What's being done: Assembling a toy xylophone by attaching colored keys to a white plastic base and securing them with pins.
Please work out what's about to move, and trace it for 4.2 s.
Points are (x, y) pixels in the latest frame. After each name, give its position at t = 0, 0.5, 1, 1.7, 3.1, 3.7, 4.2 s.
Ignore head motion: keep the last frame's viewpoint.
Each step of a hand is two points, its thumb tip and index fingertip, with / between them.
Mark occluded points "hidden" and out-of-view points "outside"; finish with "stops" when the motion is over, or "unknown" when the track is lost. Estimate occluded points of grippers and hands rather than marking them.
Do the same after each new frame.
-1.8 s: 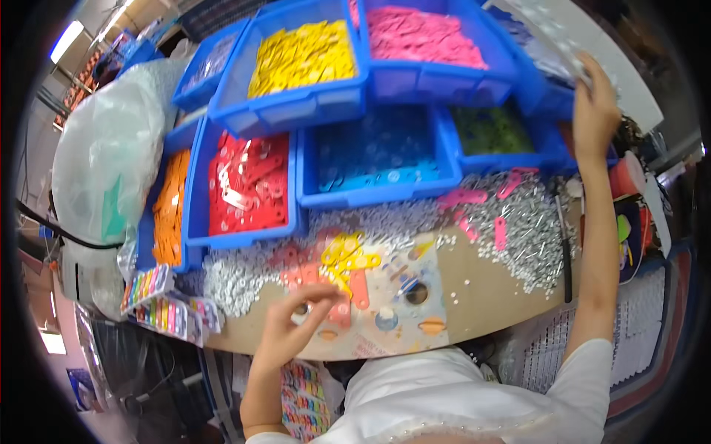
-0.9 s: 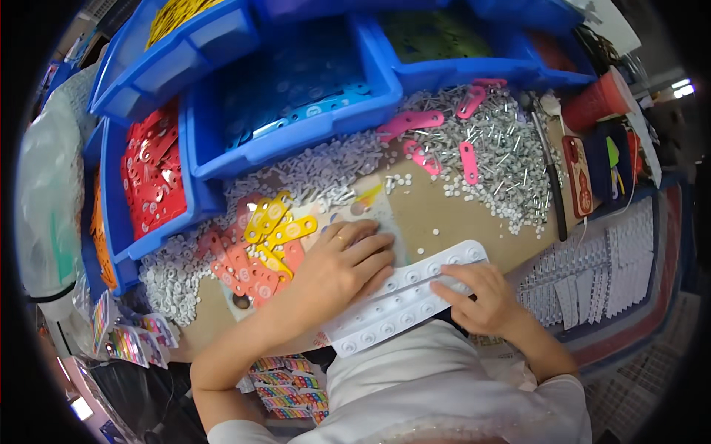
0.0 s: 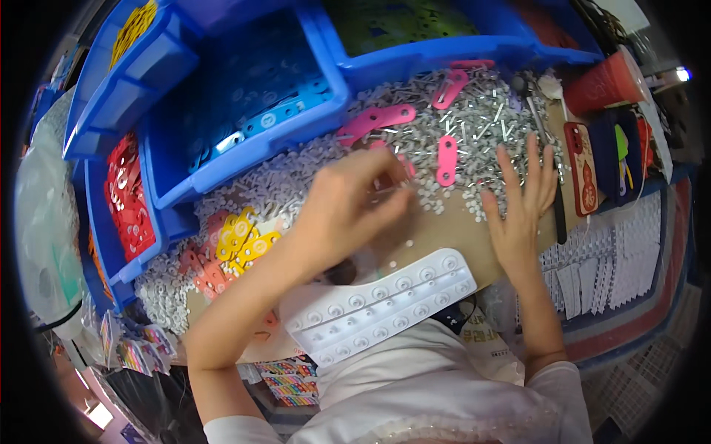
white plastic xylophone base: (375, 307) (375, 307) (371, 315) (378, 298) (371, 293) stops
silver metal pin: hidden hidden hidden (319, 336) (309, 325) stops
silver metal pin: hidden hidden (371, 266) (322, 336) (328, 318) stops
silver metal pin: hidden hidden hidden hidden hidden (331, 252) (353, 297)
silver metal pin: hidden hidden hidden hidden hidden (396, 265) (380, 291)
pink xylophone key: (394, 159) (394, 159) (394, 159) (394, 159) (438, 154) (386, 171) (386, 171)
left hand: (405, 199)/(395, 190) (331, 211)/(336, 198) (317, 304)/(311, 288) (318, 350)/(312, 340) (386, 167)/(402, 146) (320, 253)/(321, 235) (352, 309)/(336, 285)
right hand: (491, 187)/(499, 144) (394, 165)/(397, 154) (388, 251)/(376, 230) (361, 331)/(337, 331) (426, 147)/(427, 137) (411, 267)/(410, 259) (398, 289)/(393, 287)

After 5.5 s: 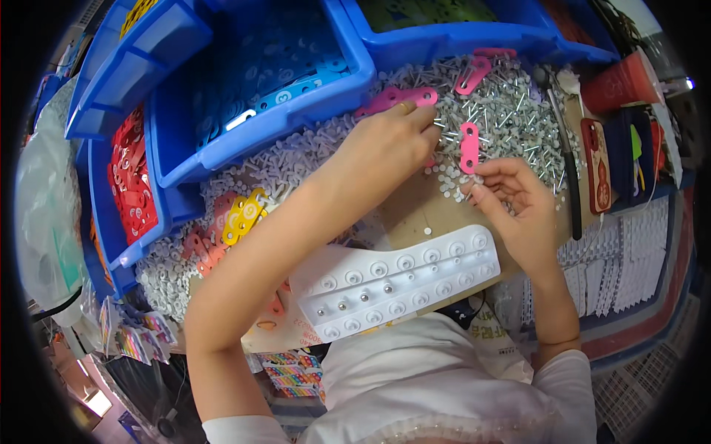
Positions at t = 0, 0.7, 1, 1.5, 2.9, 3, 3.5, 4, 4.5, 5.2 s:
silver metal pin: (471, 191) (437, 264) (450, 267) stops
left hand: (411, 154)/(426, 138) (400, 285)/(418, 265) (410, 300)/(433, 276) (383, 145)/(398, 131) (365, 336)/(361, 266) (364, 335)/(363, 270) (329, 331)/(307, 288) (268, 266)/(254, 235) (201, 245)/(194, 236) (205, 293)/(206, 280)
right hand: (475, 189)/(477, 168) (449, 267)/(446, 264) (458, 257)/(458, 249) (458, 134)/(463, 130) (440, 310)/(439, 246) (442, 305)/(435, 247) (408, 168)/(395, 156) (281, 226)/(252, 210) (261, 240)/(224, 235) (202, 293)/(202, 286)

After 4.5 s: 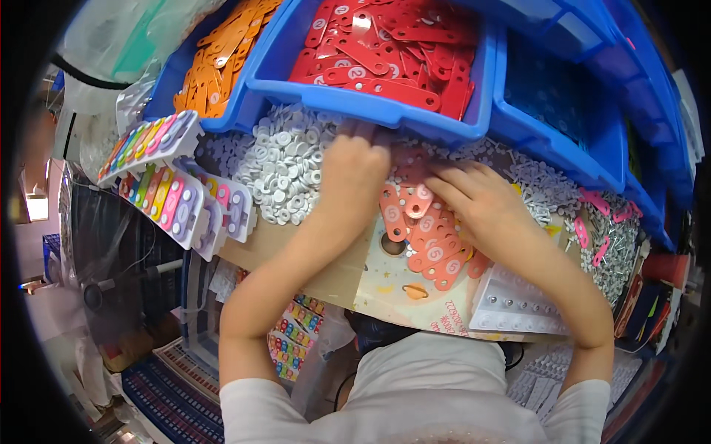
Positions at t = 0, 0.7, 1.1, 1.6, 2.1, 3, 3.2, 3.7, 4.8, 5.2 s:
white plastic washer: hidden (400, 208) (545, 208) (514, 276) hidden hidden hidden hidden hidden (513, 276)
white plastic washer: hidden hidden (486, 229) (509, 270) (504, 269) stops
left hand: (379, 164)/(379, 150) (392, 220)/(401, 208) (463, 232)/(468, 214) (478, 288)/(497, 272) (468, 287)/(489, 271) (466, 290)/(480, 285) (483, 284)/(498, 269) (404, 244)/(411, 228) (348, 241)/(350, 228) (334, 227)/(333, 216)
right hand: (459, 210)/(432, 180) (404, 219)/(397, 210) (547, 218)/(544, 207) (517, 284)/(520, 277) (509, 288)/(511, 274) (502, 302)/(500, 284) (509, 295)/(515, 281) (525, 274)/(528, 254) (414, 180)/(410, 168) (562, 267)/(565, 253)

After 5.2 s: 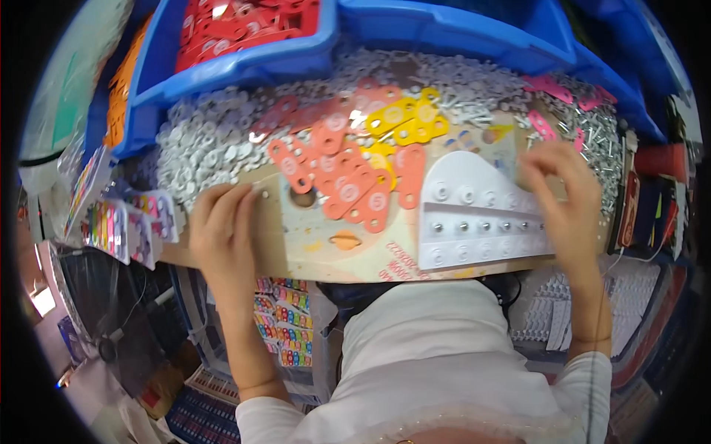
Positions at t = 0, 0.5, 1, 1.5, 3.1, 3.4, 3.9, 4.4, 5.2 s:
white plastic washer: (258, 186) (434, 255) (435, 256) hidden hidden hidden hidden hidden hidden
left hand: (250, 199)/(246, 188) (417, 274)/(437, 261) (409, 269)/(434, 269) (258, 175)/(249, 160) (467, 219)/(485, 201) (455, 233)/(485, 208) (454, 238)/(487, 212) (477, 230)/(497, 212) (448, 274)/(470, 254)
right hand: (530, 172)/(529, 155) (463, 262)/(463, 251) (471, 273)/(464, 264) (424, 225)/(412, 206) (522, 205)/(522, 196) (511, 209)/(514, 200) (513, 245)/(518, 229) (516, 248)/(521, 241) (485, 262)/(489, 252)

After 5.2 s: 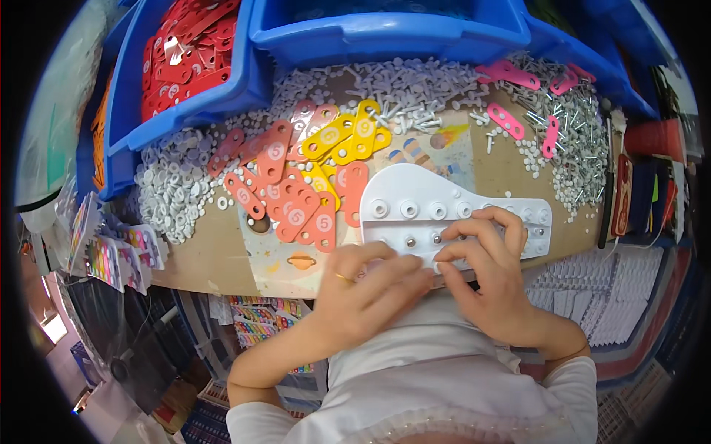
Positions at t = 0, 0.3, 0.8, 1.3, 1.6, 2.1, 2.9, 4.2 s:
left hand: (404, 286)/(420, 268) (413, 283)/(421, 272) (229, 217)/(222, 205) (244, 248)/(234, 233) (240, 244)/(234, 232) (450, 272)/(462, 258) (447, 280)/(460, 265) (244, 233)/(236, 225)
right hand: (446, 271)/(446, 262) (447, 273)/(446, 262) (409, 272)/(394, 257) (218, 185)/(210, 177) (304, 165)/(297, 156) (497, 255)/(498, 248) (483, 268)/(488, 261) (239, 155)/(231, 148)

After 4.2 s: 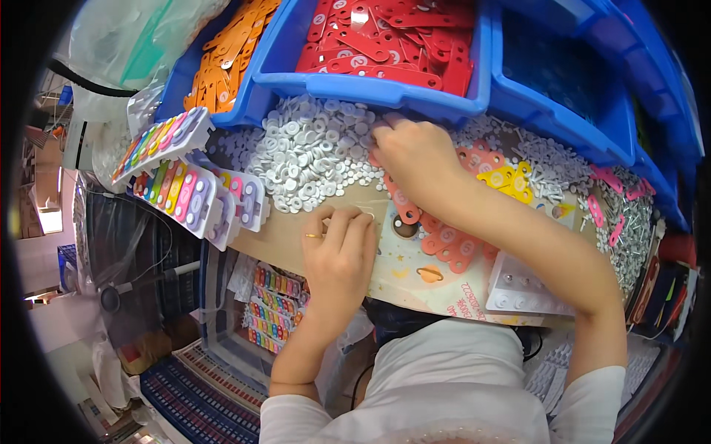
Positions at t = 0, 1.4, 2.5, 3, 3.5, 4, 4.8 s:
left hand: (367, 229)/(367, 218) (549, 282)/(568, 272) (430, 213)/(440, 191) (351, 176)/(353, 157) (403, 212)/(406, 208) (573, 288)/(586, 282) (557, 296)/(582, 286)
right hand: (386, 155)/(382, 144) (579, 280)/(580, 275) (587, 273)/(588, 264) (407, 152)/(393, 139) (566, 218)/(567, 210) (591, 288)/(593, 283) (583, 294)/(592, 284)

